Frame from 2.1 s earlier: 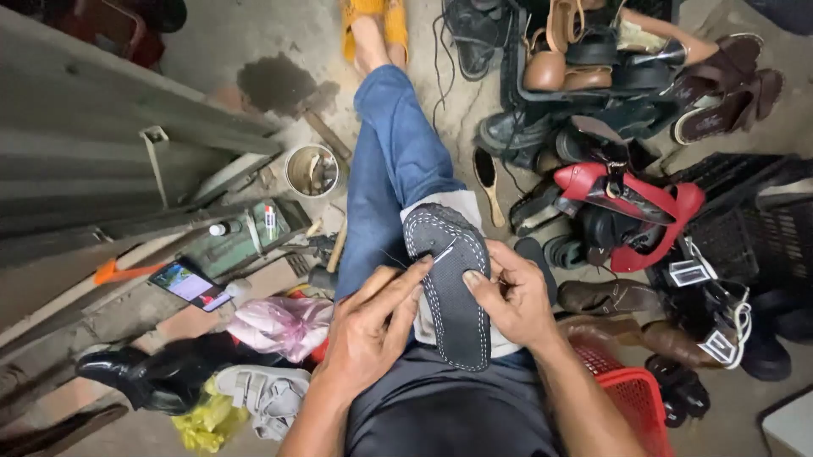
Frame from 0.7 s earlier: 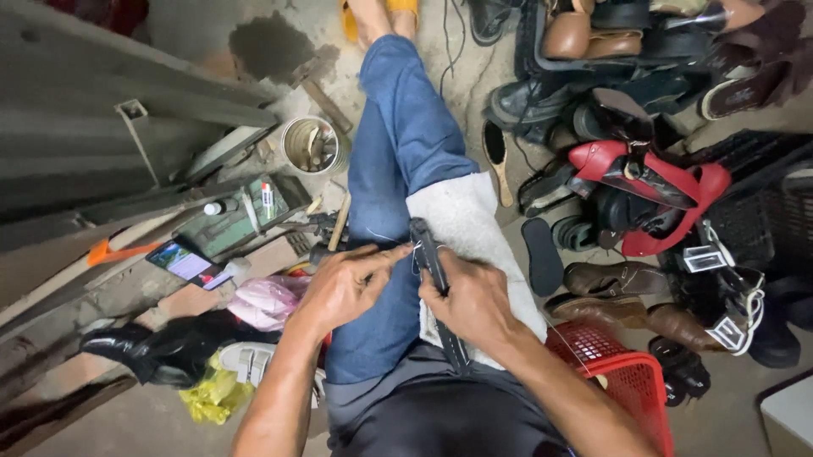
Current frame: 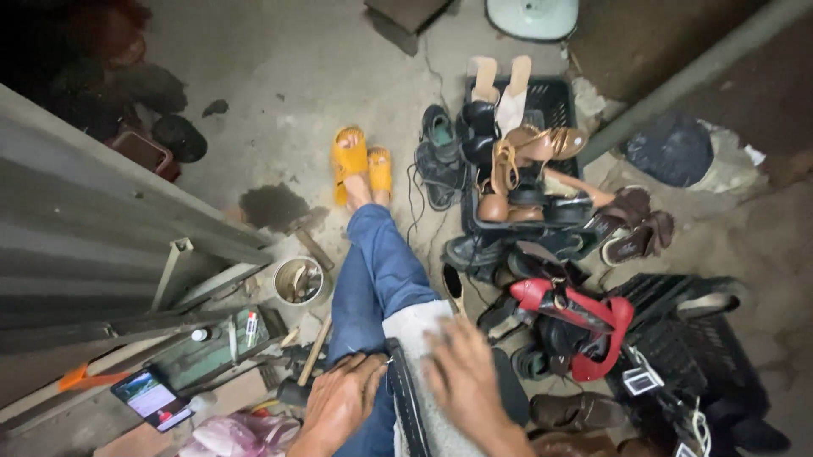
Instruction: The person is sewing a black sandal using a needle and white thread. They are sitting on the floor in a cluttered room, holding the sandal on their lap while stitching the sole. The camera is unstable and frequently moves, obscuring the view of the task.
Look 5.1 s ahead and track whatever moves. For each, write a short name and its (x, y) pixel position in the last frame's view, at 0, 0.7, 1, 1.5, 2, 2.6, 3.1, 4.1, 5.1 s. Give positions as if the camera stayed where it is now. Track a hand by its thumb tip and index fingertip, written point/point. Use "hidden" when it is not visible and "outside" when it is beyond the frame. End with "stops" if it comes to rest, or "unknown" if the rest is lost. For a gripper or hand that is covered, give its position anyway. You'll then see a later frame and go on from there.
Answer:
black sandal with white stitching: (406, 404) (406, 388) (408, 388) (409, 390) (405, 383) (405, 390) (410, 401) (416, 394) (413, 391)
sewing awl needle: (384, 363) hidden hidden hidden hidden (318, 385) (342, 368) (389, 360) (336, 384)
white thread: hidden hidden hidden hidden hidden (364, 353) (364, 344) (383, 356) (351, 364)
left hand: (379, 373)/(380, 364) (381, 365)/(385, 361) (383, 364)/(391, 357) (385, 364)/(389, 357) (387, 367)/(387, 360) (345, 383)/(322, 380) (349, 371)/(350, 379) (398, 362)/(394, 348) (354, 388)/(351, 411)
right hand: (426, 365)/(427, 337) (418, 359)/(409, 345) (418, 369)/(413, 346) (422, 359)/(413, 345) (433, 370)/(415, 340) (423, 384)/(430, 387) (407, 393)/(417, 340) (420, 369)/(424, 351) (410, 368)/(425, 366)

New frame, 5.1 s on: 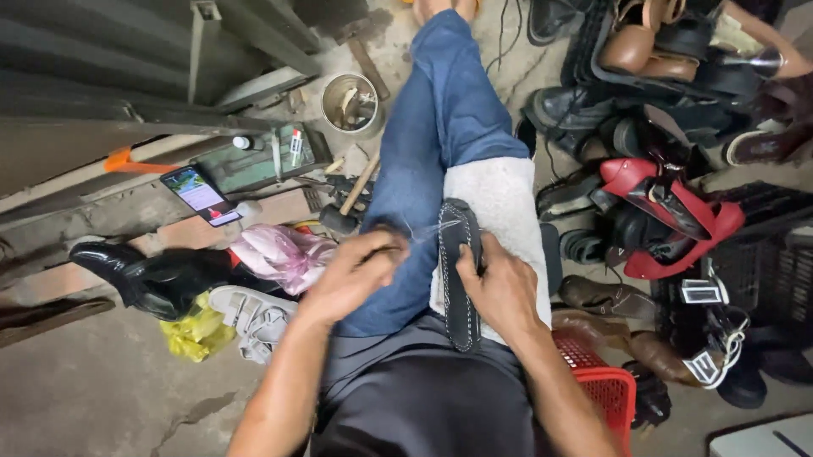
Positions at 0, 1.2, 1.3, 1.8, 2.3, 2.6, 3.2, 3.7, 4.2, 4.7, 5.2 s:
black sandal with white stitching: (460, 273) (455, 285) (457, 283) (481, 280) (487, 294) (487, 295) (477, 290) (453, 289) (452, 284) stops
sewing awl needle: (385, 249) (442, 252) (444, 250) (455, 238) (480, 259) (480, 261) (460, 249) (442, 243) (434, 234) stops
white thread: (429, 228) (449, 245) (454, 242) (465, 242) (465, 242) (465, 242) (465, 242) (498, 256) (524, 248) (499, 270) (467, 248)
left hand: (404, 257)/(398, 279) (440, 254)/(446, 241) (441, 252)/(449, 238) (438, 259)/(456, 241) (455, 278)/(480, 266) (457, 280)/(483, 266) (424, 270)/(456, 255) (421, 250)/(445, 246) (425, 234)/(438, 234) (430, 230)/(430, 237) (431, 227)/(429, 235)
right hand: (463, 249)/(477, 251) (458, 290)/(469, 276) (459, 286)/(472, 271) (496, 271)/(490, 257) (493, 286)/(490, 262) (495, 291)/(494, 265) (474, 283)/(487, 256) (449, 274)/(461, 255) (546, 238)/(552, 226) (482, 263)/(468, 259) (463, 249)/(453, 224)

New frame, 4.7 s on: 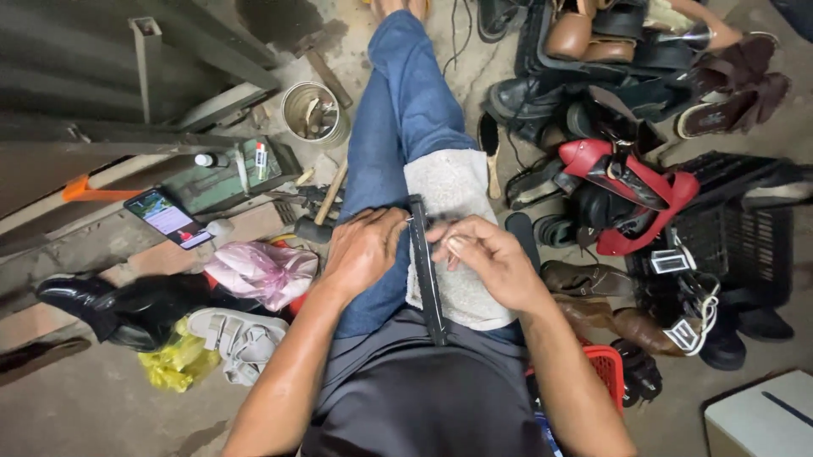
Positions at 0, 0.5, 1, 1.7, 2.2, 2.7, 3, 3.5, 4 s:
sewing awl needle: (406, 221) (405, 219) (378, 235) (353, 236) (389, 240) (410, 224) (389, 241) (278, 243) (411, 246)
white thread: (434, 222) (424, 220) (400, 208) (379, 210) (398, 228) (407, 220) (412, 225) (388, 222) (442, 253)
left hand: (401, 220)/(404, 228) (402, 216)/(402, 226) (397, 241)/(360, 253) (367, 233)/(368, 244) (392, 254)/(397, 247) (416, 230)/(414, 220) (404, 247)/(408, 241) (285, 251)/(282, 237) (408, 248)/(415, 246)
right hand: (452, 244)/(440, 242) (437, 235)/(425, 212) (443, 231)/(435, 190) (467, 253)/(481, 273) (423, 250)/(434, 221) (435, 253)/(444, 226) (437, 251)/(445, 228) (554, 194)/(536, 201) (429, 279)/(446, 247)

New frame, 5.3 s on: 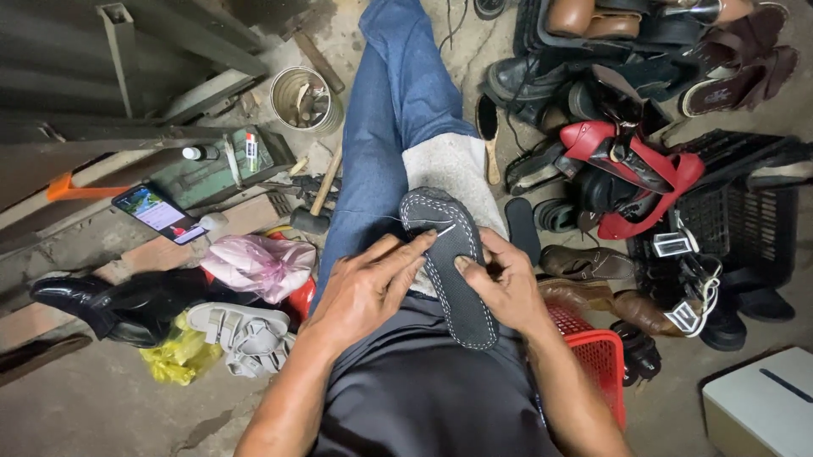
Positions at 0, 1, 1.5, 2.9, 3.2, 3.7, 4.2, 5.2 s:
black sandal with white stitching: (453, 267) (430, 280) (428, 269) (426, 264) (436, 263) (450, 260) (450, 260) (418, 261)
sewing awl needle: (436, 236) (403, 234) (403, 217) (333, 235) (397, 218) (430, 231) (431, 228) (390, 216)
white thread: (409, 221) hidden hidden hidden (415, 210) (382, 210) (382, 210) (427, 206)
left hand: (416, 263)/(436, 238) (396, 245)/(417, 237) (397, 233)/(403, 216) (330, 250)/(328, 242) (381, 239)/(395, 220) (410, 256)/(430, 234) (407, 255)/(432, 233) (388, 226)/(395, 216)
right hand: (455, 257)/(464, 258) (418, 267)/(435, 243) (459, 224)/(463, 197) (432, 245)/(440, 213) (429, 250)/(452, 230) (463, 254)/(452, 242) (458, 262)/(452, 244) (448, 225)/(460, 211)

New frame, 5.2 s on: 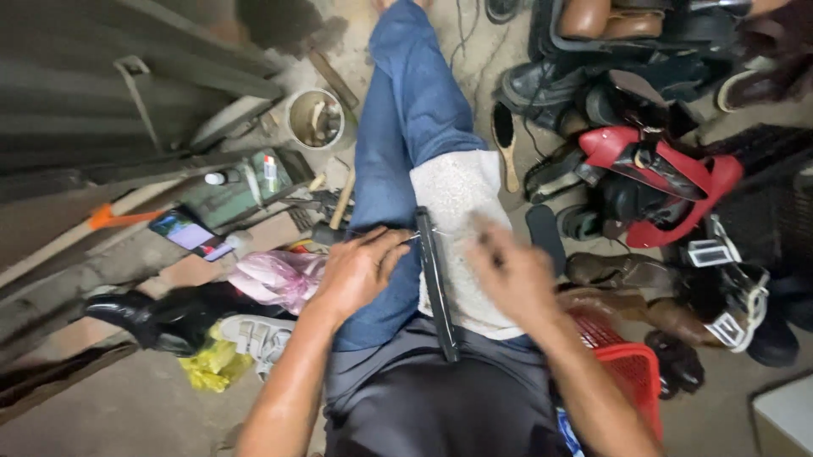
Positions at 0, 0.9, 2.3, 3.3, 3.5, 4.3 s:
sewing awl needle: (406, 239) hidden (369, 280) (390, 259) (406, 266) (376, 249)
white thread: (438, 235) hidden hidden (412, 244) (389, 226) (424, 238)
left hand: (405, 249)/(412, 238) (406, 258)/(411, 253) (391, 280)/(394, 282) (420, 259)/(413, 266) (428, 268)/(415, 280) (394, 253)/(397, 258)
right hand: (463, 250)/(476, 233) (441, 256)/(432, 240) (420, 282)/(433, 236) (438, 259)/(449, 242) (439, 259)/(451, 243) (435, 266)/(449, 246)

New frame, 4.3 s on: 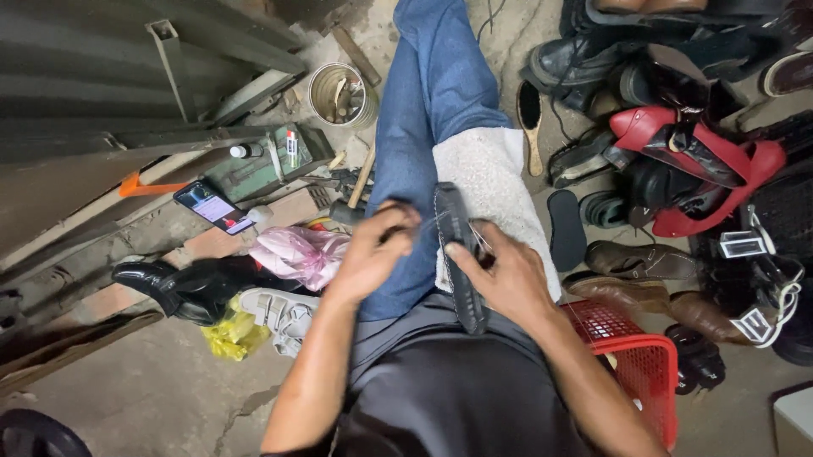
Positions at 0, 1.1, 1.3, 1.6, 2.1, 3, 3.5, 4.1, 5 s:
black sandal with white stitching: (460, 258) (460, 249) (458, 249) (460, 257) (454, 255) (444, 255) (434, 292) (456, 314) (470, 293)
sewing awl needle: (395, 231) (341, 276) (313, 251) (427, 234) (423, 240) (403, 260) (386, 293) (412, 314) (436, 301)
white thread: (445, 221) (405, 236) (396, 219) (445, 216) (436, 229) hidden hidden hidden (364, 307)
left hand: (413, 237)/(416, 241) (348, 284)/(357, 277) (322, 257)/(318, 250) (435, 240)/(429, 223) (422, 246)/(434, 238) (406, 264)/(419, 249) (393, 296)/(408, 276) (421, 312)/(435, 294) (444, 306)/(448, 264)
right hand: (454, 251)/(469, 232) (457, 247)/(467, 222) (459, 244)/(473, 235) (460, 246)/(481, 245) (450, 263)/(467, 255) (454, 298)/(462, 261) (450, 343)/(457, 303) (466, 363)/(479, 317) (482, 330)/(486, 294)

